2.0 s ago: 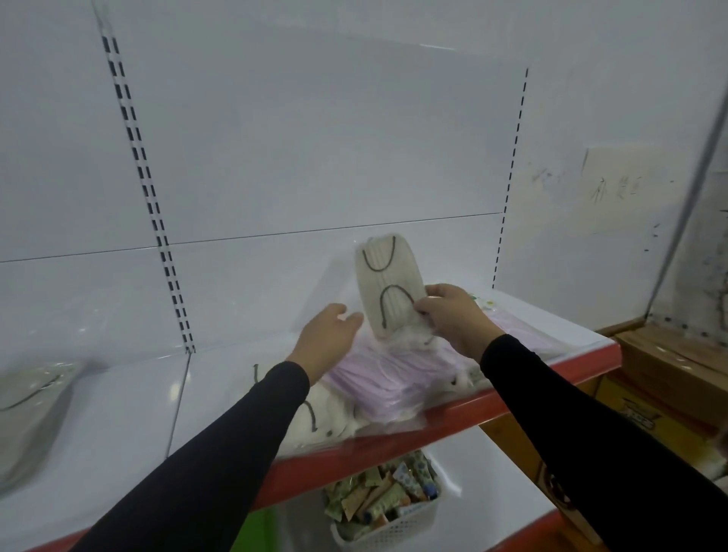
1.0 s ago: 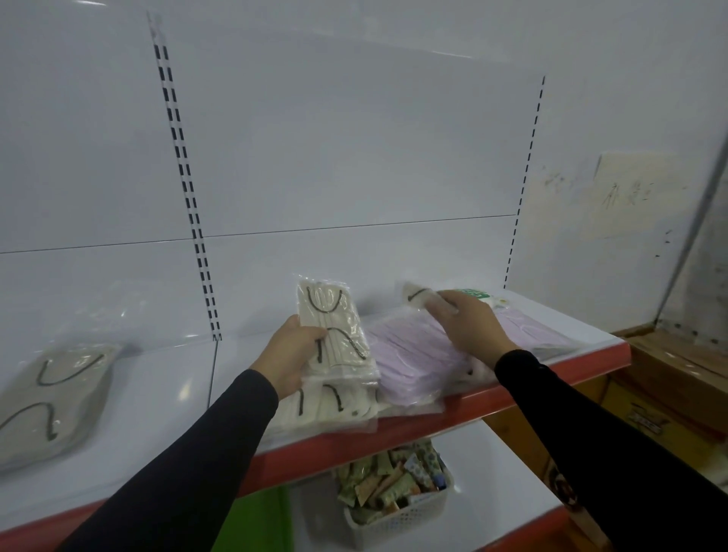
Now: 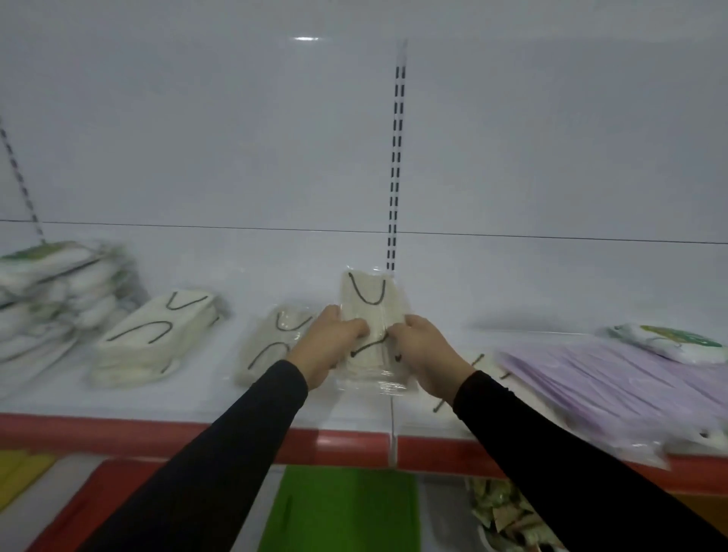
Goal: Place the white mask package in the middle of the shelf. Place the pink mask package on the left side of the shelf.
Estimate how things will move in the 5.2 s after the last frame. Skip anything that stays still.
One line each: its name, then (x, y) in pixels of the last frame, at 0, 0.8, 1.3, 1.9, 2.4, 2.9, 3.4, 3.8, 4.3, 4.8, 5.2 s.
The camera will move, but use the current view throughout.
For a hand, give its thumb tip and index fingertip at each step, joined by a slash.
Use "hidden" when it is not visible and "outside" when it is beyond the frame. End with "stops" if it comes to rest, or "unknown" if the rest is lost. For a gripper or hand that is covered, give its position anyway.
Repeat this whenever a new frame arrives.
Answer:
grayish-white mask package with black loops: (371, 327) (283, 327) (274, 326) stops
pink mask packages: (597, 393) (597, 393) (597, 393) (598, 378) (603, 373) (531, 347) (471, 349) (469, 363) (463, 360) (445, 329) (386, 328)
left hand: (368, 325)/(358, 319) (255, 325)/(252, 328) (412, 311)/(400, 293) (571, 368)/(551, 345) (599, 361)/(587, 361) (524, 350)/(512, 338) (460, 354)/(452, 341) (459, 368)/(454, 354) (457, 361)/(453, 345) (434, 326)/(429, 315) (383, 319)/(375, 309)
right hand: (388, 329)/(383, 328) (297, 327)/(309, 339) (459, 324)/(468, 308) (626, 387)/(664, 414) (637, 388)/(639, 406) (632, 346)/(626, 334) (582, 385)/(600, 391) (590, 377)/(612, 390) (492, 369)/(489, 371) (476, 313)/(485, 317) (389, 311)/(388, 306)

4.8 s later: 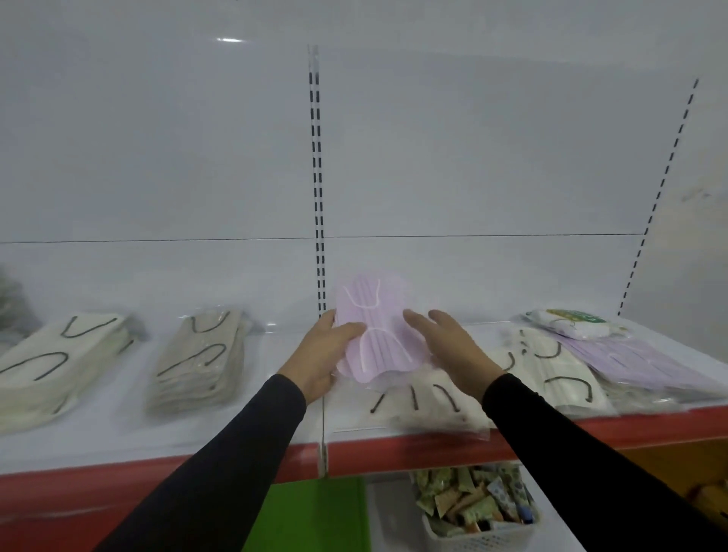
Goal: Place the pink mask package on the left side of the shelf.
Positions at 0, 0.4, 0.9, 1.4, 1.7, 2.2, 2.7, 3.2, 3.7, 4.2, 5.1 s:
pink mask packages: (377, 330) (319, 334) (139, 310) outside outside outside outside outside outside outside outside
left hand: (364, 328)/(359, 318) (312, 326)/(304, 317) (117, 308)/(85, 290) outside outside outside outside outside outside outside outside
right hand: (402, 312)/(413, 315) (317, 317)/(319, 312) (149, 301)/(149, 303) (4, 332)/(10, 315) outside outside outside outside outside outside outside

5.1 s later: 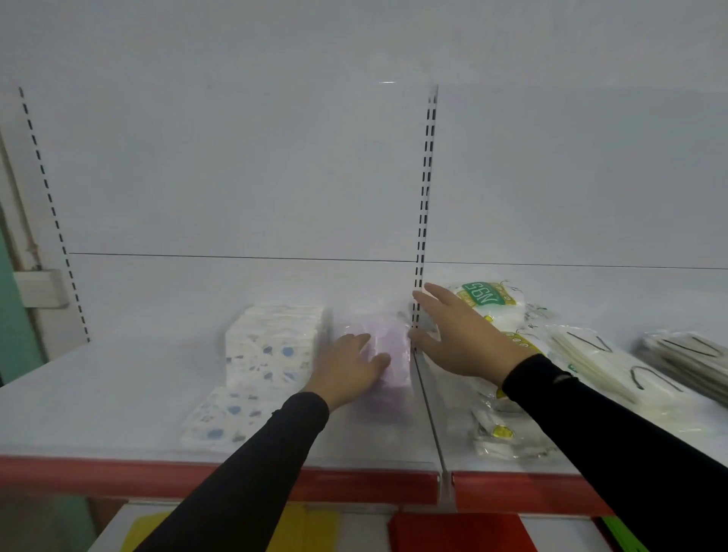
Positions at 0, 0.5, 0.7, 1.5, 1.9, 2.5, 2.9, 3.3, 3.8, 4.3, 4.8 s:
pink mask packages: (381, 351) (381, 368) stops
left hand: (385, 354)/(374, 347) (375, 349)/(359, 321) (375, 334)/(359, 300) outside outside outside outside outside outside outside outside
right hand: (410, 326)/(415, 285) (411, 329)/(418, 285) (429, 318)/(437, 274) outside outside outside outside outside outside outside outside

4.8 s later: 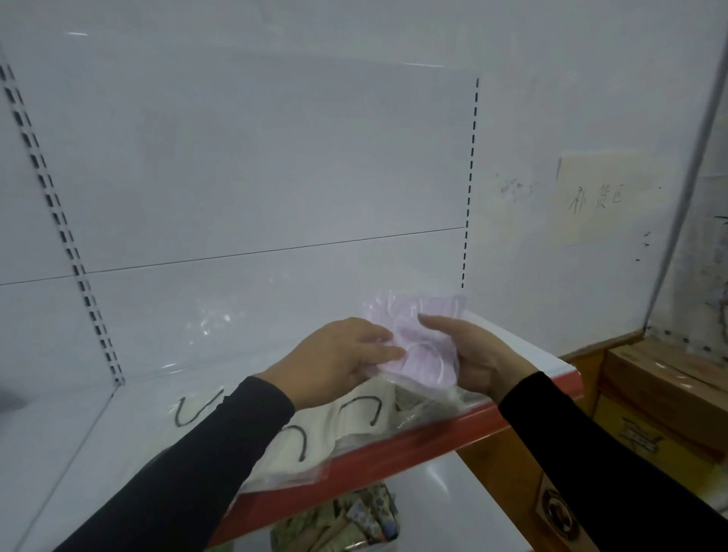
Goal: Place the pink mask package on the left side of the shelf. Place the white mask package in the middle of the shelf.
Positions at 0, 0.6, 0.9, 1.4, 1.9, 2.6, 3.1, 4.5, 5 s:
pink mask packages: (416, 338) (334, 344) (297, 347) (203, 387) outside hidden hidden hidden hidden
left hand: (377, 367)/(391, 357) (310, 302)/(320, 317) (287, 336)/(281, 316) (194, 381)/(183, 357) outside unknown
right hand: (415, 321)/(394, 334) (340, 341)/(337, 327) (297, 322)/(297, 329) (237, 369)/(234, 386) outside unknown

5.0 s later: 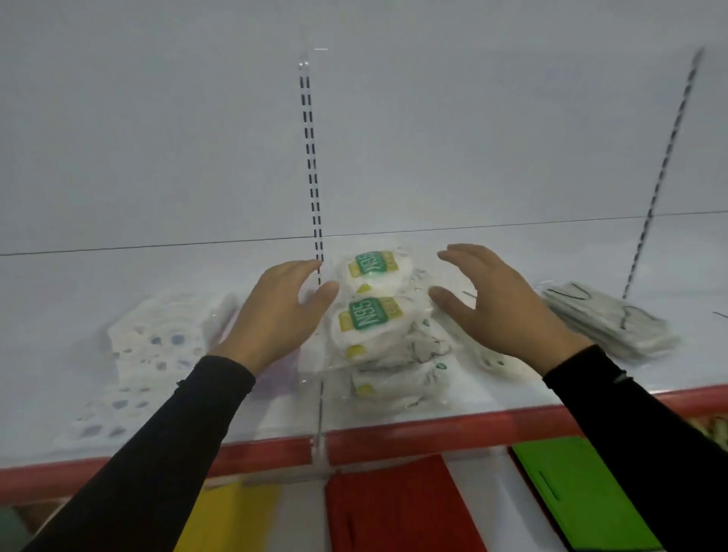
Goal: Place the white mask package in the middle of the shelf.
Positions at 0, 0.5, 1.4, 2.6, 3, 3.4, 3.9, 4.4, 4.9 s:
left hand: (334, 281)/(320, 257) (660, 320)/(605, 292) outside outside outside outside outside outside outside
right hand: (431, 290)/(439, 254) outside outside outside outside outside outside outside outside

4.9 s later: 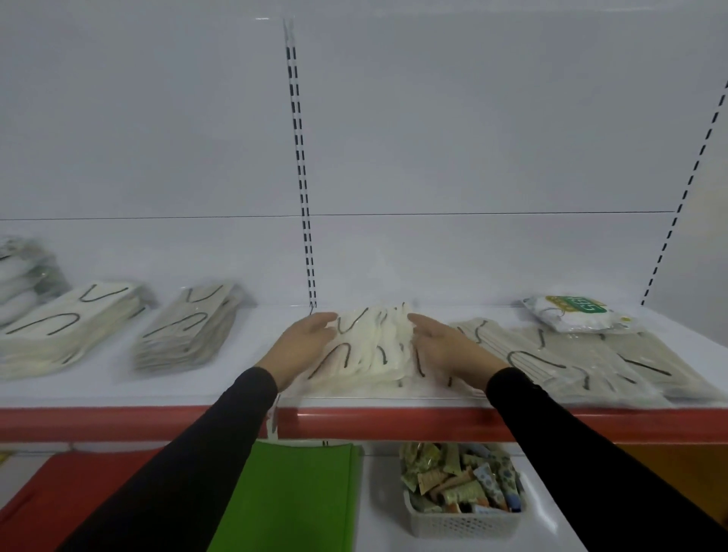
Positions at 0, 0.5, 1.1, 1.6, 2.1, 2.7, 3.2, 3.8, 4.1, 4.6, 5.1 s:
cream-white mask packages with black loops: (366, 347) (379, 347) (390, 341) (390, 333) (377, 328) (302, 309) (291, 316) (305, 311) (259, 293) (75, 297) (39, 286)
left hand: (334, 331)/(340, 316) (331, 349)/(338, 338) (360, 334)/(363, 323) (352, 313)/(353, 309) (348, 290)/(367, 307) (306, 320)/(306, 307) (296, 326)/(295, 310) (301, 316)/(307, 302) (258, 300)/(264, 282) (84, 292)/(78, 277) (40, 271)/(41, 274)
right hand: (416, 335)/(407, 314) (427, 317)/(431, 330) (382, 342)/(396, 347) (383, 327)/(392, 335) (387, 316)/(379, 323) (371, 336)/(405, 339) (377, 344)/(379, 330) (357, 283)/(335, 304) (285, 277)/(281, 280) (71, 275)/(116, 281) (59, 278)/(90, 289)

